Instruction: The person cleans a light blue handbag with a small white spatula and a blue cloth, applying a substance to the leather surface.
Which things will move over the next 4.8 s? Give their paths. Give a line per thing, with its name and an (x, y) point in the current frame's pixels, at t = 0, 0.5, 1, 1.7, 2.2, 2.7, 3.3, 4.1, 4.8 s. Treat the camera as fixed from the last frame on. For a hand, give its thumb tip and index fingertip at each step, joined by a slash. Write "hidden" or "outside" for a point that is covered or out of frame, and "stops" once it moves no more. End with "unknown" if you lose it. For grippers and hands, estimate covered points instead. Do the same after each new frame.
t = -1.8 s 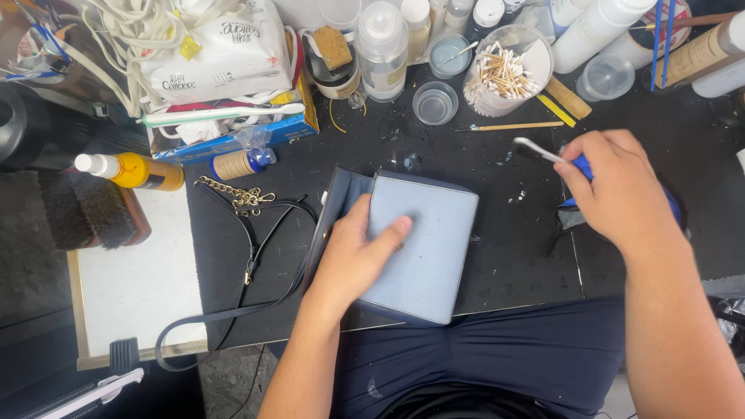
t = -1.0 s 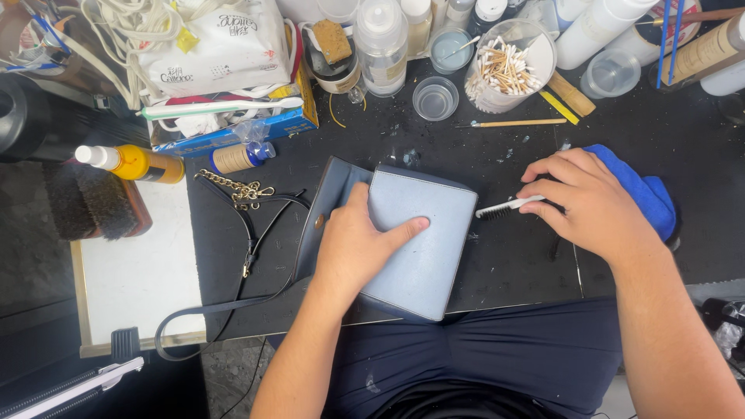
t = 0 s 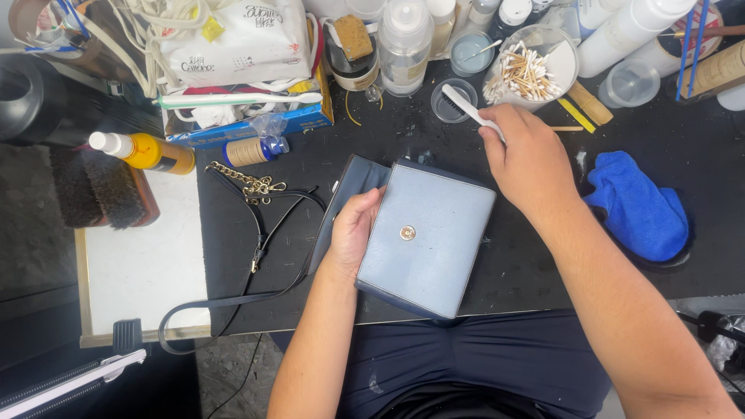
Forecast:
white toothbrush: (477, 115) (474, 115) (477, 120) (461, 223) (449, 247) (454, 197) (442, 189) (473, 115) (438, 214)
left hand: (372, 191)/(406, 190) (382, 190)/(410, 191) (382, 188)/(410, 189) (367, 181)/(416, 193) (368, 181)/(414, 191) (358, 181)/(414, 189) (348, 181)/(413, 190) stops
right hand: (483, 132)/(486, 118) (480, 132)/(481, 119) (481, 128)/(483, 118) (468, 238)/(473, 230) (457, 262)/(457, 248) (458, 209)/(461, 200) (449, 202)/(452, 195) (475, 124)/(481, 115) (445, 228)/(445, 215)

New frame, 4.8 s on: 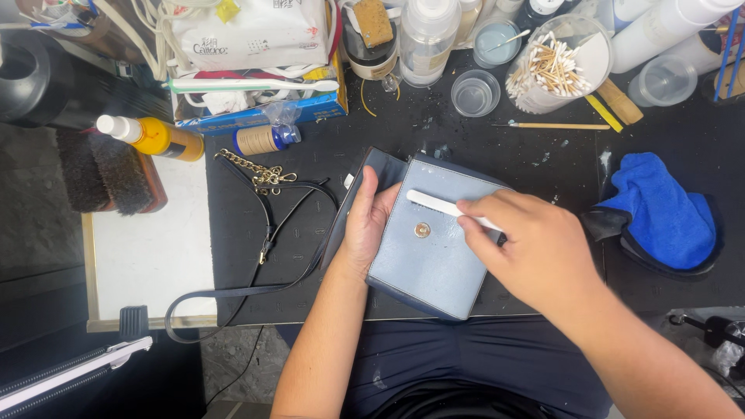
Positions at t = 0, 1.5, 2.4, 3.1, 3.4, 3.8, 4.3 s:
white toothbrush: (458, 211) (480, 217) (471, 211) (462, 212) (480, 213) (473, 233) (500, 209)
right hand: (464, 226)/(465, 212) (488, 229)/(494, 223) (476, 227)/(479, 213) (469, 225)/(474, 220) (486, 227)/(495, 223) (481, 245)/(487, 238) (504, 220)/(518, 228)

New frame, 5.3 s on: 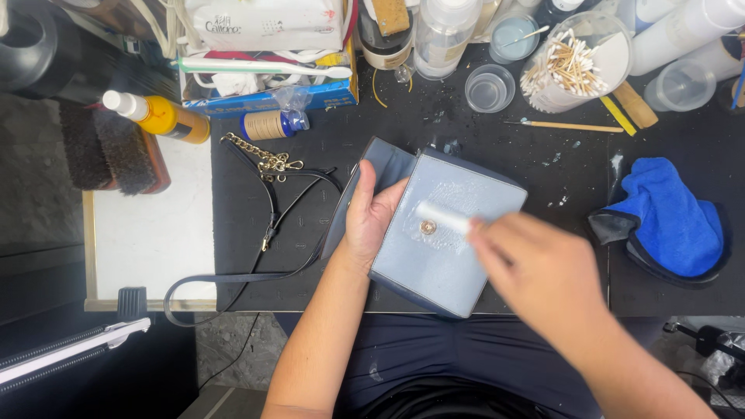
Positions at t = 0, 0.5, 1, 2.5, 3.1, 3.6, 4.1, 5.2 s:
light blue handbag: (438, 233) (439, 231) (437, 231) (433, 213) (435, 222) stops
white toothbrush: (468, 226) (463, 216) (452, 219) (507, 103) (514, 104) (446, 277) (456, 278) (429, 256)
left hand: (359, 165)/(440, 175) (365, 164)/(439, 176) (361, 164)/(437, 175) (341, 159)/(422, 174) (331, 172)/(428, 172) (326, 163)/(432, 165) (333, 155)/(437, 160) (328, 163)/(433, 163)
right hand: (470, 239)/(479, 239) (463, 230)/(474, 227) (454, 228)/(466, 233) (510, 119)/(518, 105) (514, 115)/(522, 103) (456, 286)/(452, 271) (471, 279)/(471, 270) (435, 265)/(441, 258)

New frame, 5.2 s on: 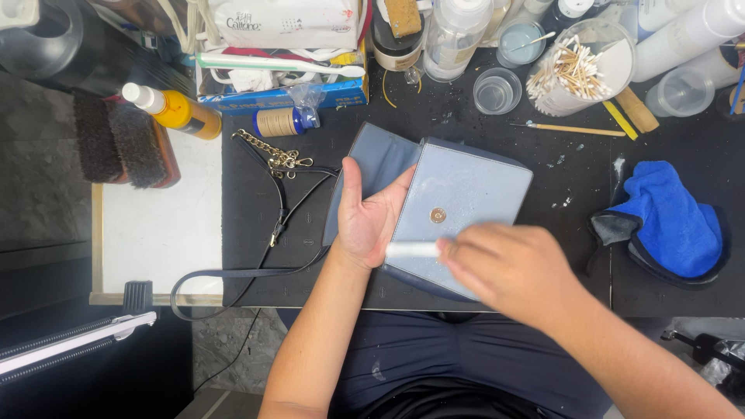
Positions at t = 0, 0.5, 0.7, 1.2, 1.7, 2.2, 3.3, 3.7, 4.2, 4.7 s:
white toothbrush: (439, 250) (449, 228) (428, 266) (465, 218) (453, 236) (443, 232) (503, 219) (509, 222) (509, 207) (512, 175)
left hand: (339, 159)/(440, 162) (330, 162)/(436, 160) (331, 161)/(437, 158) (333, 166)/(433, 160) (332, 170)/(432, 160) (334, 170)/(432, 161) (342, 169)/(433, 160) (355, 166)/(433, 158) (373, 162)/(442, 169) (368, 163)/(440, 171)
right hand: (445, 260)/(450, 253) (447, 246)/(460, 246) (438, 271)/(443, 263) (469, 236)/(475, 231) (457, 246)/(465, 241) (449, 246)/(458, 241) (499, 239)/(512, 241) (509, 242)/(514, 235) (513, 215)/(523, 217) (508, 189)/(517, 190)

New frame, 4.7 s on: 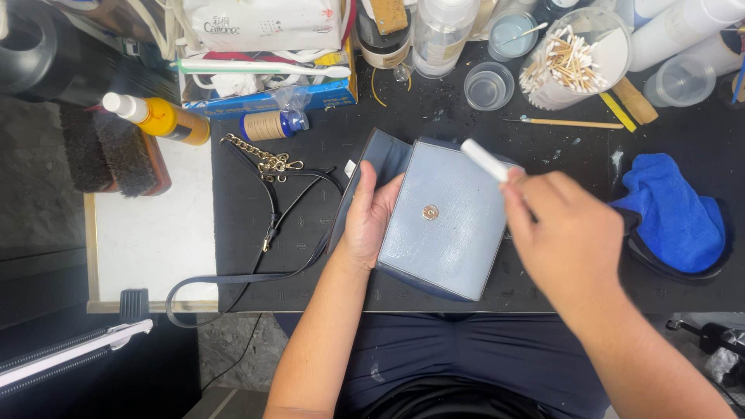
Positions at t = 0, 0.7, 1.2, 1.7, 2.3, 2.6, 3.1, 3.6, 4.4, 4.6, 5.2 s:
light blue handbag: (441, 219) (439, 220) (440, 219) (439, 218) (439, 219) (438, 217) (436, 217) (444, 210) (455, 213) (459, 214) (452, 218)
white toothbrush: (504, 175) (485, 177) (483, 189) (465, 182) (467, 191) (456, 205) (431, 267) (480, 226) (456, 262) (450, 279) (458, 277)
left hand: (360, 165)/(434, 171) (359, 166)/(435, 172) (360, 167)/(434, 171) (360, 166)/(433, 171) (358, 166)/(433, 169) (355, 165)/(431, 168) (356, 160)/(435, 167) (360, 159)/(432, 164) (366, 153)/(449, 161) stops
right hand: (500, 189)/(510, 190) (489, 191)/(497, 177) (492, 202)/(492, 186) (470, 202)/(472, 197) (468, 207)/(474, 201) (457, 227)/(461, 218) (446, 274)/(446, 261) (483, 250)/(484, 233) (461, 289)/(464, 272) (458, 294)/(461, 278) (470, 288)/(472, 274)

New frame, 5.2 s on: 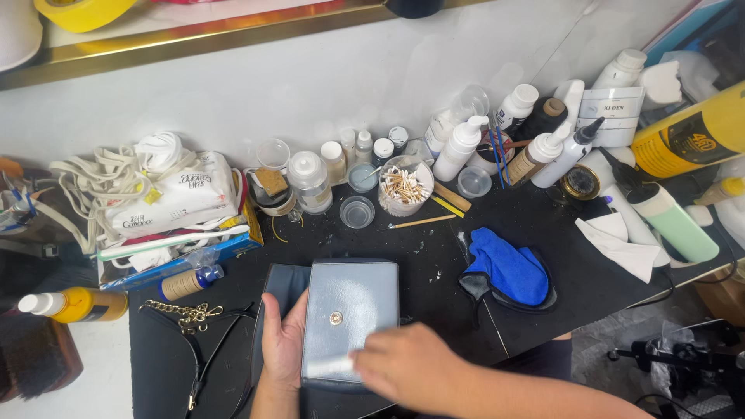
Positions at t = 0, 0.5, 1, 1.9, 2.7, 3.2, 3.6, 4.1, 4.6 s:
white toothbrush: (349, 364) (362, 342) (361, 353) (361, 356) (370, 329) (361, 354) (347, 323) (346, 280) (339, 308)
right hand: (360, 370)/(360, 358) (371, 356)/(372, 344) (373, 361)/(370, 347) (371, 361)/(375, 354) (380, 354)/(378, 345) (374, 357)/(371, 343) (358, 327)/(357, 317) (349, 300)/(351, 288) (349, 313)/(348, 303)

